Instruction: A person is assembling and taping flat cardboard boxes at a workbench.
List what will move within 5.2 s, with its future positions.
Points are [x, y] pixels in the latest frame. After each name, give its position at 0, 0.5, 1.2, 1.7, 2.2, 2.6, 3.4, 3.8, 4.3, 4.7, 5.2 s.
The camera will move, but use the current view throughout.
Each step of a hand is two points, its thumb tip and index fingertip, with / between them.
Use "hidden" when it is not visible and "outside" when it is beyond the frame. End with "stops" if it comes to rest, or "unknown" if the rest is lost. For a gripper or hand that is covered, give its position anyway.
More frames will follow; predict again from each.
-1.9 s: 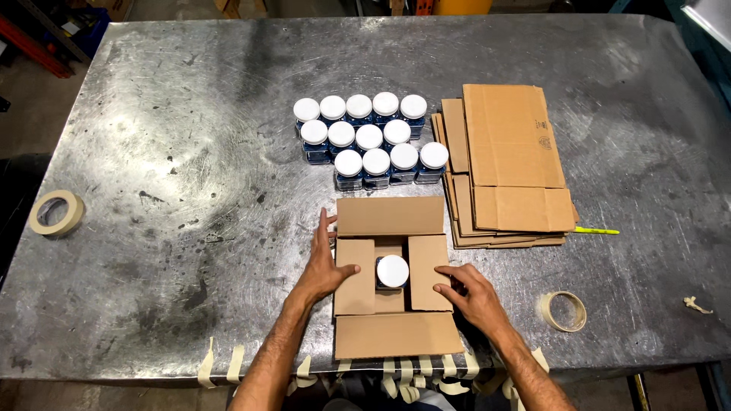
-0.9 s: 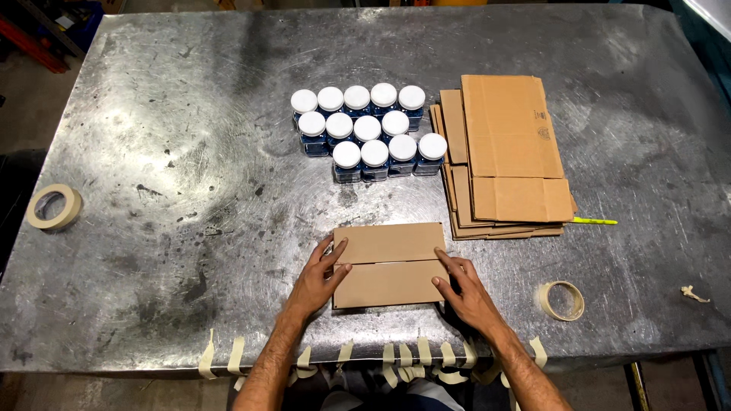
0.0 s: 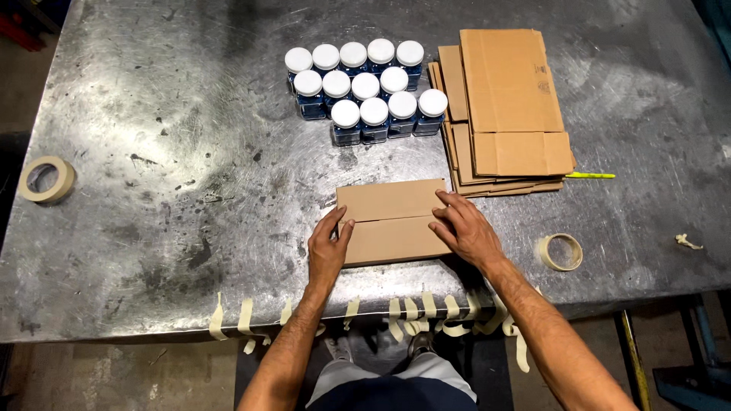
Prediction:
left hand: [352, 225]/[345, 210] [353, 222]/[346, 207] [427, 373]/[419, 388] [417, 340]/[415, 348] [406, 298]/[403, 301] [327, 297]/[329, 301] [401, 336]/[384, 327] [389, 354]/[384, 357] [420, 293]/[419, 289] [422, 303]/[418, 303] [409, 334]/[423, 360]

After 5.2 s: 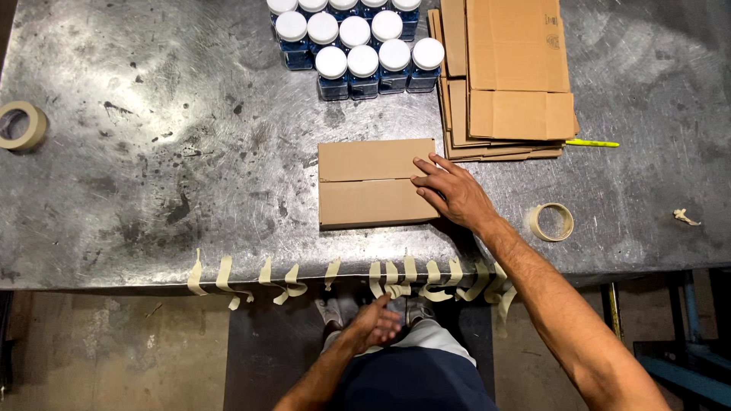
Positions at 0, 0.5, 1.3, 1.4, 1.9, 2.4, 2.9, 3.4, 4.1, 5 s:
strip of masking tape: [433, 279] [433, 279] [433, 279] [433, 279] [433, 279] [423, 304] [393, 282] [420, 177] [396, 178] [374, 180]
strip of masking tape: [392, 277] [391, 296] [374, 301] [381, 300] [393, 277] stops
left hand: [389, 297]/[402, 323] [389, 327]/[389, 325] [352, 329]/[353, 329] [364, 336]/[362, 339] [424, 325]/[415, 341] [418, 300]/[418, 301] [381, 283]/[388, 291] [394, 185]/[390, 177] [374, 179]/[371, 184] [337, 182]/[338, 173]
right hand: [420, 192]/[415, 184] [420, 191]/[415, 182] [419, 191]/[420, 173] [418, 189]/[419, 173] [426, 195]/[418, 176] [423, 194]/[417, 175] [422, 196]/[414, 176] [426, 195]/[424, 172] [429, 194]/[422, 160] [424, 195]/[415, 165]

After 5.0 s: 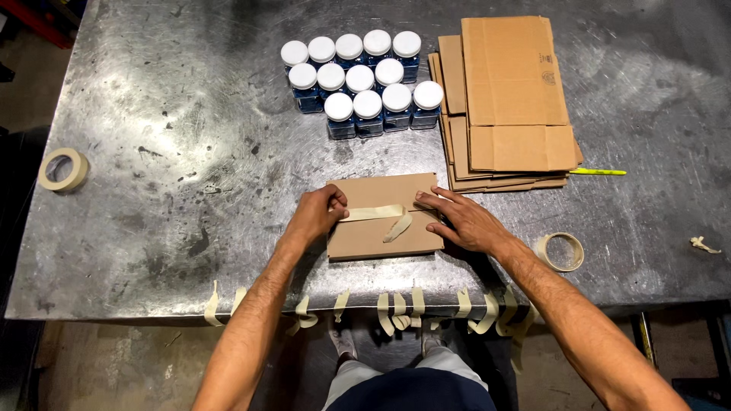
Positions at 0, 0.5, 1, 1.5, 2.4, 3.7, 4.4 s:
strip of masking tape: [379, 213] [374, 216] [349, 204] [354, 200] [365, 220] [373, 208] [384, 210]
left hand: [344, 216]/[344, 207] [338, 211]/[338, 205] [336, 212]/[317, 212] [358, 217]/[348, 193] [346, 215]/[360, 213] [392, 211]/[399, 191] [433, 209]/[429, 208]
right hand: [427, 227]/[417, 199] [428, 227]/[418, 200] [428, 227]/[417, 200] [428, 227]/[419, 199] [427, 227]/[419, 196] [425, 226]/[422, 194] [432, 227]/[434, 188]

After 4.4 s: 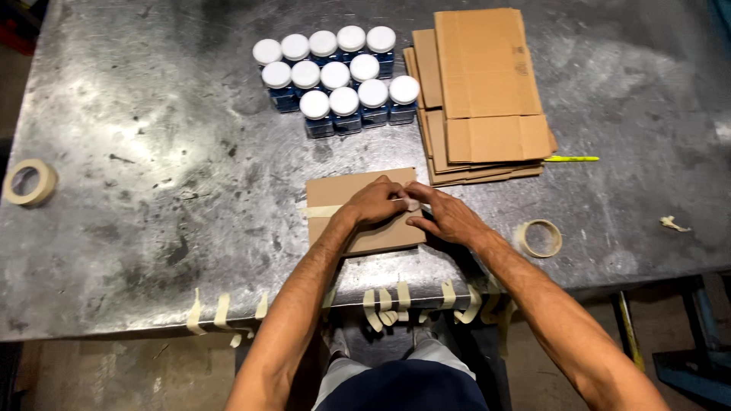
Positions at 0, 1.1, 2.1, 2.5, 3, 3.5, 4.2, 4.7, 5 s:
left hand: [413, 204]/[410, 203] [397, 192]/[396, 179] [377, 211]/[358, 191] [376, 212]/[358, 195] [376, 213]/[361, 202] [353, 203]/[346, 202] [315, 214]/[305, 208] [286, 211]/[284, 206] [367, 237]/[372, 214]
right hand: [412, 222]/[413, 183] [408, 211]/[407, 192] [418, 207]/[413, 188] [423, 204]/[420, 182] [403, 221]/[399, 212] [402, 224]/[394, 208] [402, 223]/[394, 210] [394, 230]/[390, 210] [388, 236]/[375, 214]

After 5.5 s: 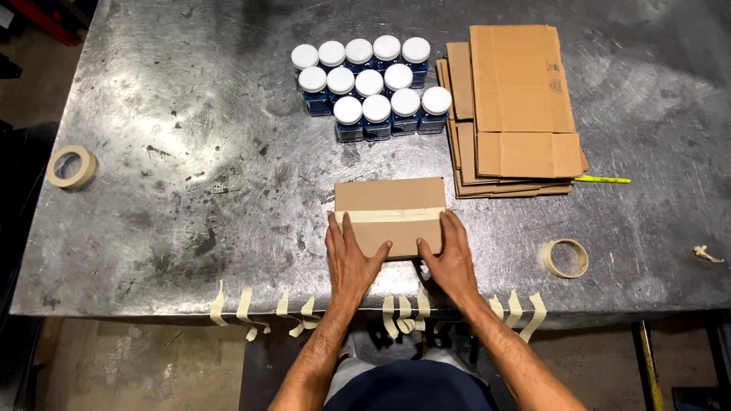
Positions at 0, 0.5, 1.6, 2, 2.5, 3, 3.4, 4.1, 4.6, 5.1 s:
small brown cardboard box: [389, 218] [390, 218] [388, 218] [328, 203] [242, 147] [239, 92] [236, 84] stops
long narrow cardboard box: [523, 102] [523, 102] [523, 102] [523, 102] [523, 102] [523, 102] [523, 102] [523, 102] [523, 108] [416, 199]
strip of masking tape: [389, 216] [390, 215] [388, 213] [325, 195] [234, 137] [232, 78] [226, 68] stops
left hand: [389, 244]/[350, 214] [370, 227]/[332, 209] [342, 207]/[336, 197] [280, 214]/[265, 203] [217, 183]/[204, 189] [220, 120]/[207, 132] [216, 110]/[204, 130] [360, 164]/[361, 161] [485, 162]/[462, 151] [333, 214]/[336, 202]
right hand: [419, 241]/[438, 215] [417, 239]/[446, 207] [416, 241]/[443, 212] [362, 199]/[384, 189] [265, 167]/[281, 145] [263, 123]/[274, 109] [273, 127]/[287, 114] [427, 157]/[422, 153] [545, 178]/[564, 171] [539, 217]/[557, 189]

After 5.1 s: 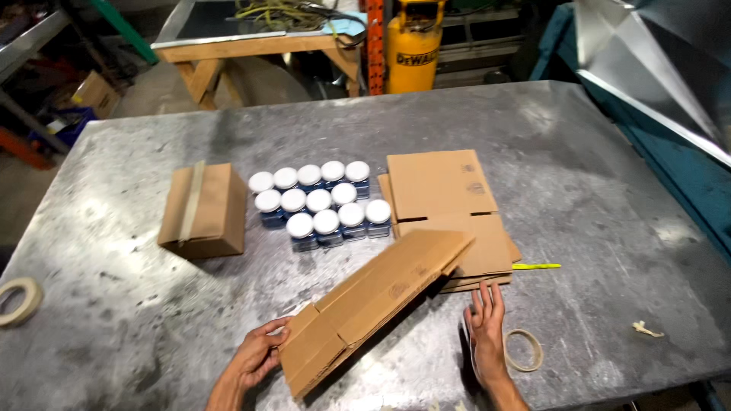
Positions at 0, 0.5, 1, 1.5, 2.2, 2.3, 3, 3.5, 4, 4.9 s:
long narrow cardboard box: [371, 306] [347, 316] [338, 314] stops
left hand: [289, 331]/[293, 317] [267, 345]/[280, 351] [236, 316]/[240, 306] [272, 312]/[262, 316] [272, 316]/[263, 309] [272, 316]/[263, 308] [263, 313]/[264, 304] [289, 318]/[272, 296] [297, 310]/[285, 323] [307, 319]/[309, 308]
right hand: [480, 319]/[494, 287] [418, 302]/[427, 247] [411, 281]/[409, 265] [400, 268]/[408, 264] [408, 290]/[417, 273] [415, 286]/[423, 277] [410, 300]/[400, 303] [392, 313]/[409, 278] [402, 324]/[398, 302] outside

